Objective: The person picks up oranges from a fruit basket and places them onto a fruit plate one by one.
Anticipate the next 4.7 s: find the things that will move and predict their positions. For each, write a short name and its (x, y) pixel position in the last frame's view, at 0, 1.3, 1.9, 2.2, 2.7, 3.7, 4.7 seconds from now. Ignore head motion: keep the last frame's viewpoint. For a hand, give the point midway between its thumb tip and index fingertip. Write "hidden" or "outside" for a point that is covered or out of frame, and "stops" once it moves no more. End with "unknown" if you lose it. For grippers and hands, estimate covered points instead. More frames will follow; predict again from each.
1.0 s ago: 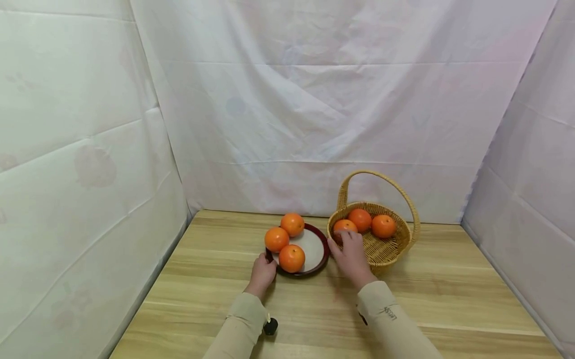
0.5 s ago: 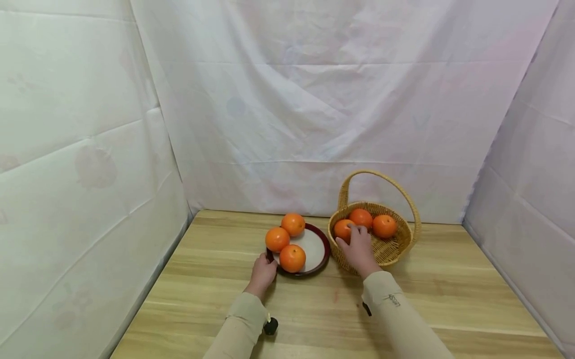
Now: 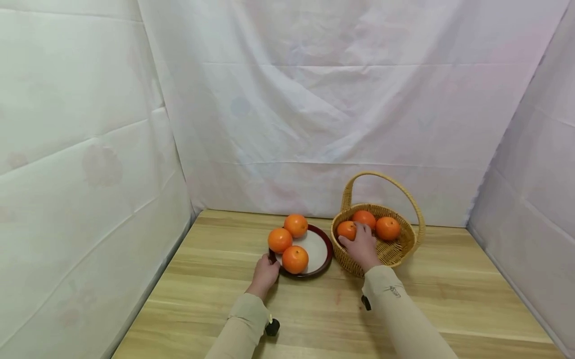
orange: (348, 232) (345, 235) (345, 238) (346, 237) (348, 232) (341, 234) (320, 248)
right hand: (348, 230) (345, 231) (345, 234) (346, 233) (348, 228) (338, 230) (316, 248)

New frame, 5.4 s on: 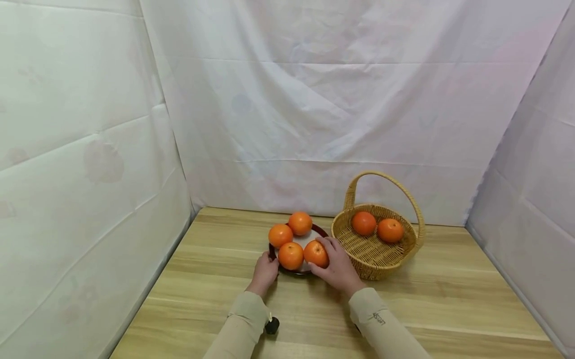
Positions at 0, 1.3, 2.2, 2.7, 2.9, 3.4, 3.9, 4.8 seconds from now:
orange: (316, 254) (309, 258) (302, 258) (298, 257) (296, 257) stops
orange: (300, 223) (308, 224) (311, 225) (314, 227) (316, 229) stops
orange: (280, 235) (285, 229) (287, 227) (290, 226) (291, 225) stops
orange: (290, 255) (284, 249) (280, 246) (279, 243) stops
right hand: (312, 253) (306, 254) (298, 256) (295, 255) (292, 254) (290, 253) (289, 253) (294, 248)

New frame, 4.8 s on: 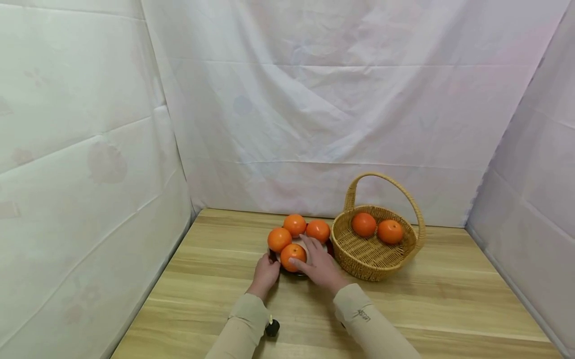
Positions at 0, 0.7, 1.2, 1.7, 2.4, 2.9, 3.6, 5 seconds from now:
right hand: (295, 249) (308, 237) (321, 228) (333, 223) (346, 217) (350, 215) (360, 218) (360, 222)

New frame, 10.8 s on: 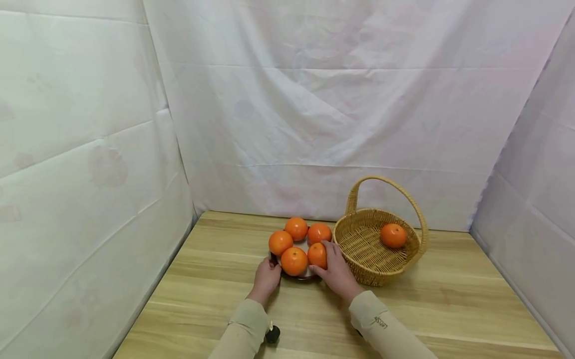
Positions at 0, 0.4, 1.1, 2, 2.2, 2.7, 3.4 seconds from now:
right hand: (315, 256) (316, 256) (318, 254) (325, 250) (328, 245) (335, 238) (347, 223)

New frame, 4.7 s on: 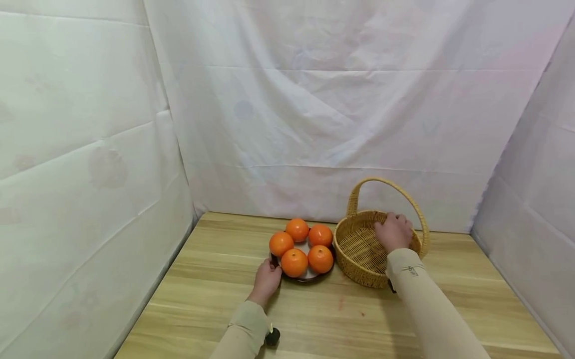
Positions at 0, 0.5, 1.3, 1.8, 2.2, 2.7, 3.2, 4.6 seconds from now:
orange: hidden hidden (390, 235) (385, 237) (382, 237) (379, 236) (377, 237) (350, 235)
right hand: (386, 220) (390, 225) (394, 230) (390, 232) (384, 233) (380, 236) (378, 236) (351, 233)

